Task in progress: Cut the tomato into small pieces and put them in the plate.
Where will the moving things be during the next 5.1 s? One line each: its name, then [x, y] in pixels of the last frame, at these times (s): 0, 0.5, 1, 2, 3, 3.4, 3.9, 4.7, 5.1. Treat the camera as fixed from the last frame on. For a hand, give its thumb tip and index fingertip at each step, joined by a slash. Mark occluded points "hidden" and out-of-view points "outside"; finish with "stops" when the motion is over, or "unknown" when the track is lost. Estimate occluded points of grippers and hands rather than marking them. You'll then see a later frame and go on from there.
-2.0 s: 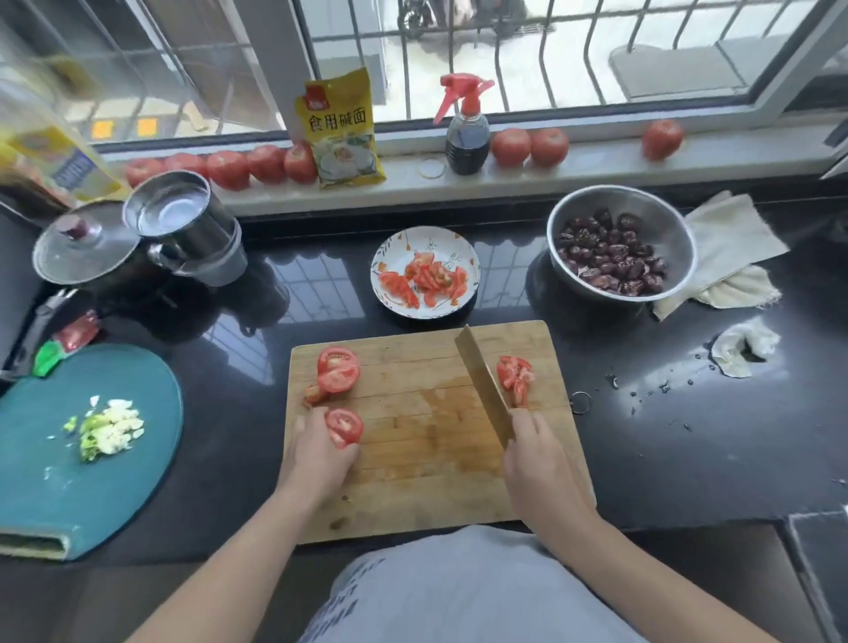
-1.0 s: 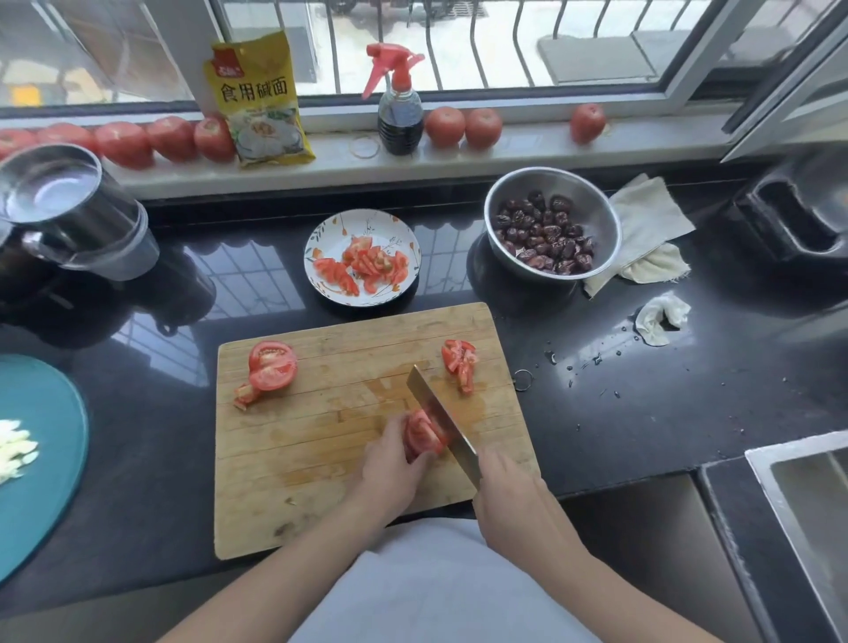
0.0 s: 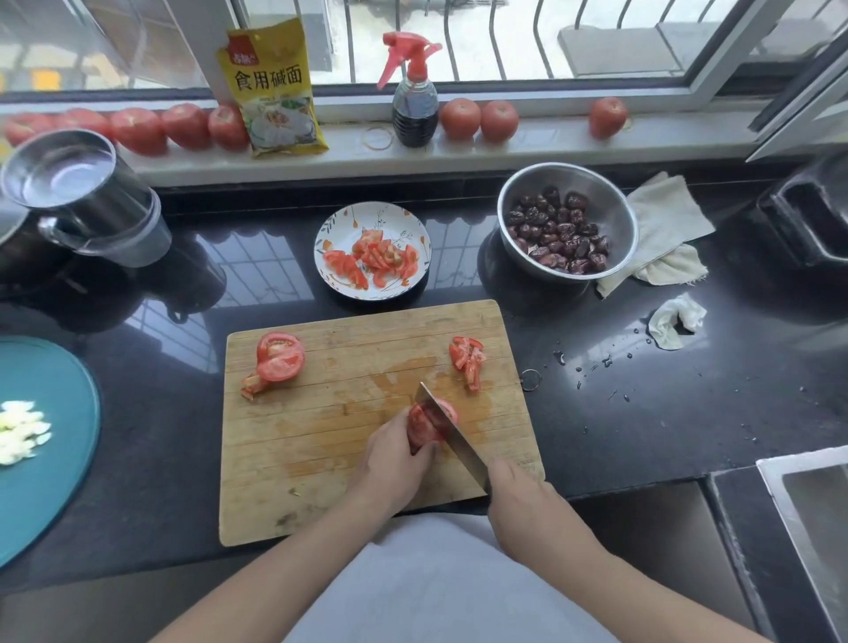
steel cleaver: [454, 437] [416, 393] [416, 384] [492, 405] [455, 424] [441, 417] [460, 426] [430, 416] [453, 433]
cut tomato half: [431, 423] [430, 420] [365, 425] [332, 429] stops
left hand: [435, 438]/[428, 420] [434, 433]/[424, 423] [381, 432]/[366, 410] [415, 443]/[462, 407] [437, 440]/[429, 441] [442, 430]/[430, 434] [436, 430]/[428, 434] [438, 421]/[419, 435] [429, 424]/[416, 437]
right hand: [512, 490]/[498, 488] [461, 444]/[447, 423] [460, 435]/[447, 426] [519, 449]/[530, 452] [533, 526]/[512, 488] [502, 470]/[486, 460] [516, 480]/[500, 468] [506, 511]/[485, 477] [515, 490]/[502, 482]

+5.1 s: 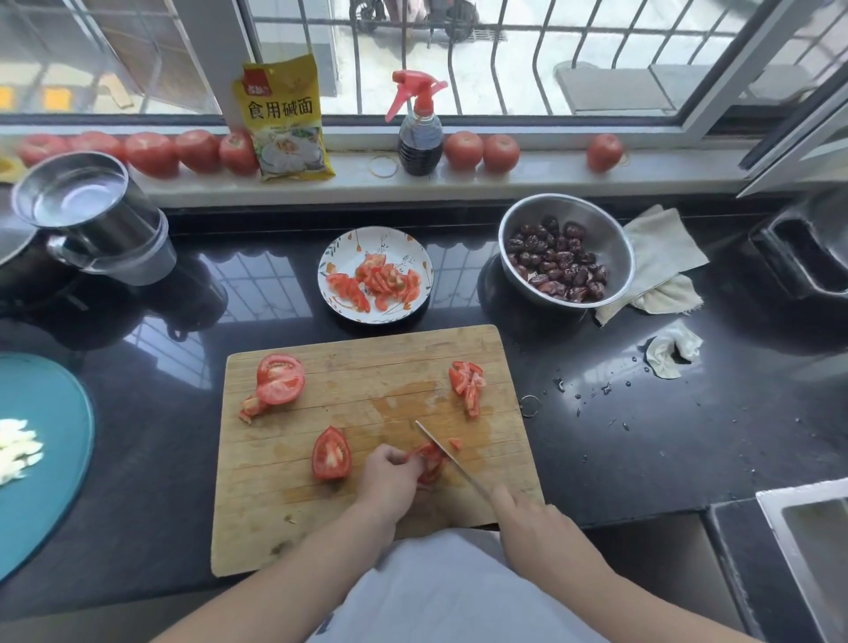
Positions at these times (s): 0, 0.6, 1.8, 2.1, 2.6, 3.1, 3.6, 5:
steel cleaver: [453, 460] [442, 439] [424, 442] [431, 422] [432, 450] [439, 462] [444, 464] [418, 442]
right hand: [516, 520]/[503, 512] [496, 504]/[484, 492] [478, 498]/[466, 481] [480, 482]/[466, 465] [489, 503]/[477, 500] [513, 517]/[498, 514] [509, 520]/[488, 503] [477, 510]/[468, 487]

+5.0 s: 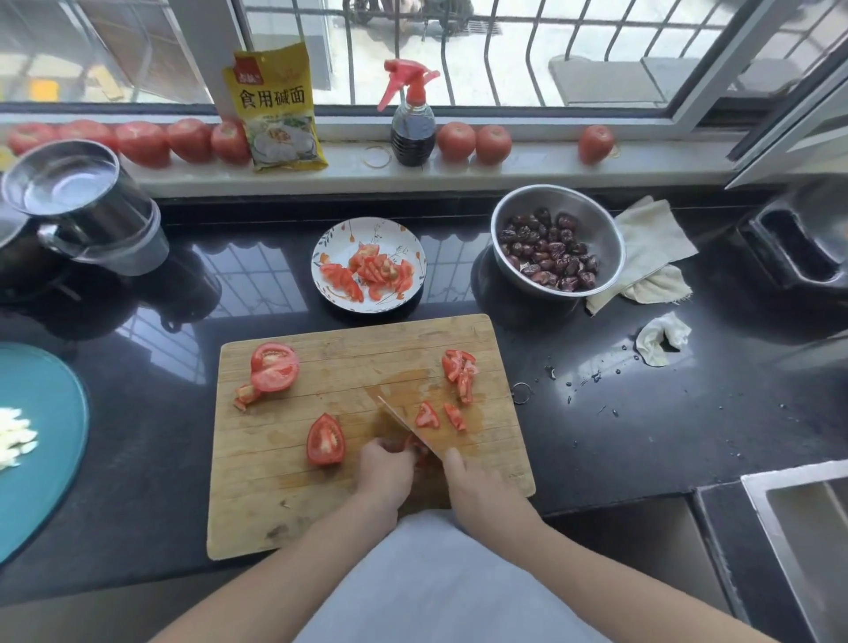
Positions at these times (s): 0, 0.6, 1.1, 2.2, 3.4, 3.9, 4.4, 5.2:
steel cleaver: [411, 428] [424, 401] [422, 439] [431, 404] [417, 449] [432, 461] [435, 423] [379, 438]
pile of chopped tomato pieces: [460, 371] [460, 371] [460, 371] [456, 387] [457, 391] stops
left hand: [423, 441]/[413, 449] [424, 443]/[414, 452] [423, 441]/[413, 449] [418, 447]/[414, 452] [409, 452]/[405, 450] [411, 447]/[407, 449] [408, 449]/[407, 454] [399, 455]/[397, 463]
right hand: [469, 493]/[460, 470] [479, 460]/[460, 442] [491, 494]/[468, 480] [478, 460]/[464, 441] [502, 551]/[482, 513] [491, 502]/[472, 488] [482, 483]/[472, 469] [430, 479]/[425, 466]

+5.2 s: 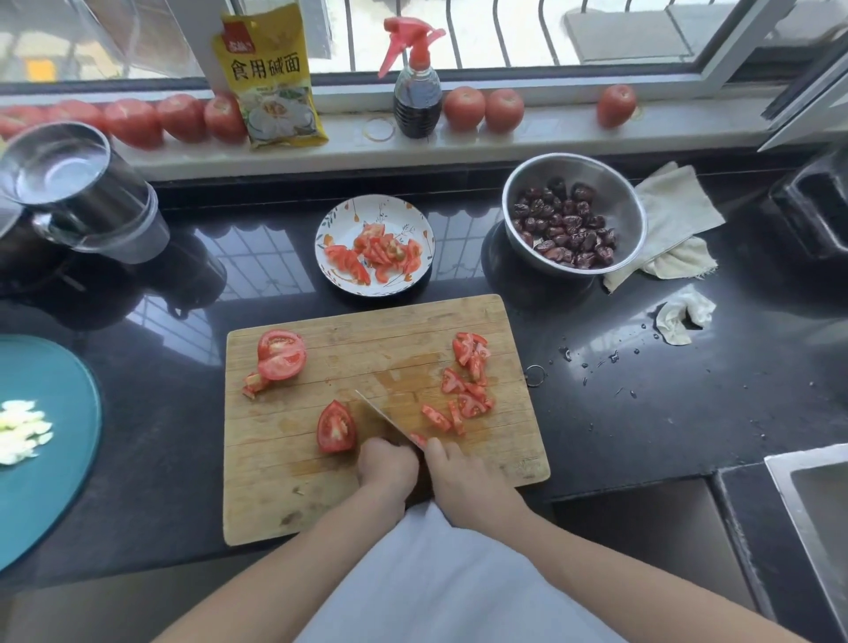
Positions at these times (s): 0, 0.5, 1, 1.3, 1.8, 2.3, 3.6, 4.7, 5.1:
steel cleaver: [390, 426] [451, 401] [433, 382] [454, 397] [462, 387] [433, 407] [412, 417] [411, 399] [430, 394]
cut tomato half: [337, 428] [337, 428] [337, 428] [337, 428] [338, 423] [395, 433] [406, 425] stops
tomato quarter wedge: [416, 443] [429, 465] [436, 432] [441, 414] hidden hidden hidden hidden hidden
pile of chopped tomato pieces: [466, 381] [470, 376] [470, 374] [470, 374] [480, 361] [474, 371] stops
left hand: [411, 441]/[409, 448] [415, 439]/[421, 440] [434, 406]/[432, 409] [420, 403]/[428, 405] [362, 445]/[323, 386] [398, 448]/[382, 412] [410, 415]/[396, 419] stops
right hand: [443, 466]/[437, 453] [514, 450]/[490, 430] [481, 447]/[466, 423] [511, 461]/[491, 448] [517, 445]/[507, 415] [485, 457]/[479, 458] [489, 478]/[466, 455] [457, 469]/[451, 440] [487, 451]/[472, 442]

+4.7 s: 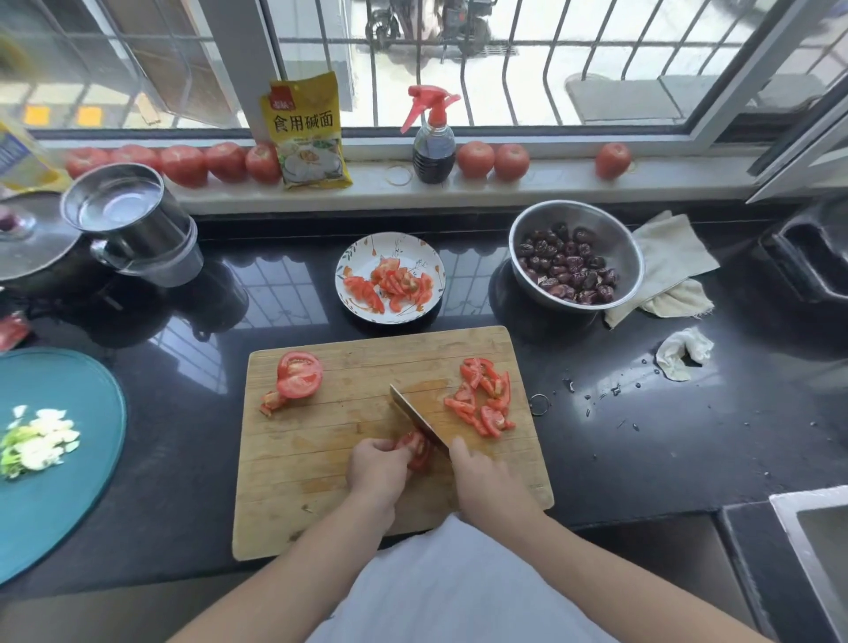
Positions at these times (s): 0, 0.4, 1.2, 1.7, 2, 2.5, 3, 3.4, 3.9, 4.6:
steel cleaver: [420, 420] [439, 415] [425, 432] [406, 410] [450, 403] [424, 435] [402, 421] [410, 410] [438, 430] [395, 418]
right hand: [462, 491]/[457, 461] [492, 473]/[478, 463] [468, 498]/[467, 475] [460, 469]/[442, 448] [489, 461]/[478, 449] [478, 493]/[464, 477] [452, 480]/[439, 462] [460, 489]/[443, 458] [496, 490]/[478, 482] [455, 488]/[435, 458]

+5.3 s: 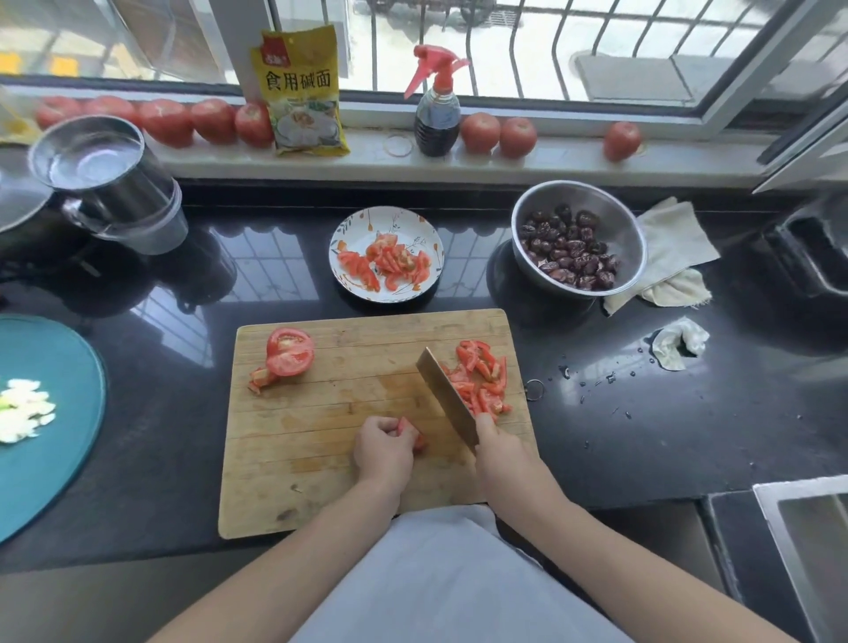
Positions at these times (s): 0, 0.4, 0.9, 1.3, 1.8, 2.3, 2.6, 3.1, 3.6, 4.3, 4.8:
steel cleaver: [448, 396] [408, 420] [397, 411] [388, 393] [424, 396] [425, 389] [427, 407] [409, 395] [446, 380] [443, 391] [439, 404]
cut tomato half: [289, 353] [289, 353] [289, 353] [289, 353] [289, 353] [289, 353] [289, 353] [289, 353] [289, 353] [299, 353] [406, 439]
left hand: [407, 423]/[403, 426] [407, 428]/[399, 428] [408, 421]/[399, 427] [408, 417]/[401, 425] [423, 416]/[413, 425] [419, 416]/[411, 425] [413, 424]/[413, 436] [418, 419]/[415, 437] [425, 418]/[429, 435] [300, 369]/[304, 331] [432, 456]/[387, 404]
right hand: [492, 449]/[481, 440] [472, 479]/[450, 463] [458, 472]/[440, 455] [441, 455]/[424, 433] [470, 454]/[452, 441] [467, 444]/[453, 432] [477, 474]/[458, 456] [448, 456]/[437, 437] [476, 436]/[476, 432] [482, 441]/[474, 437] [476, 454]/[467, 446]

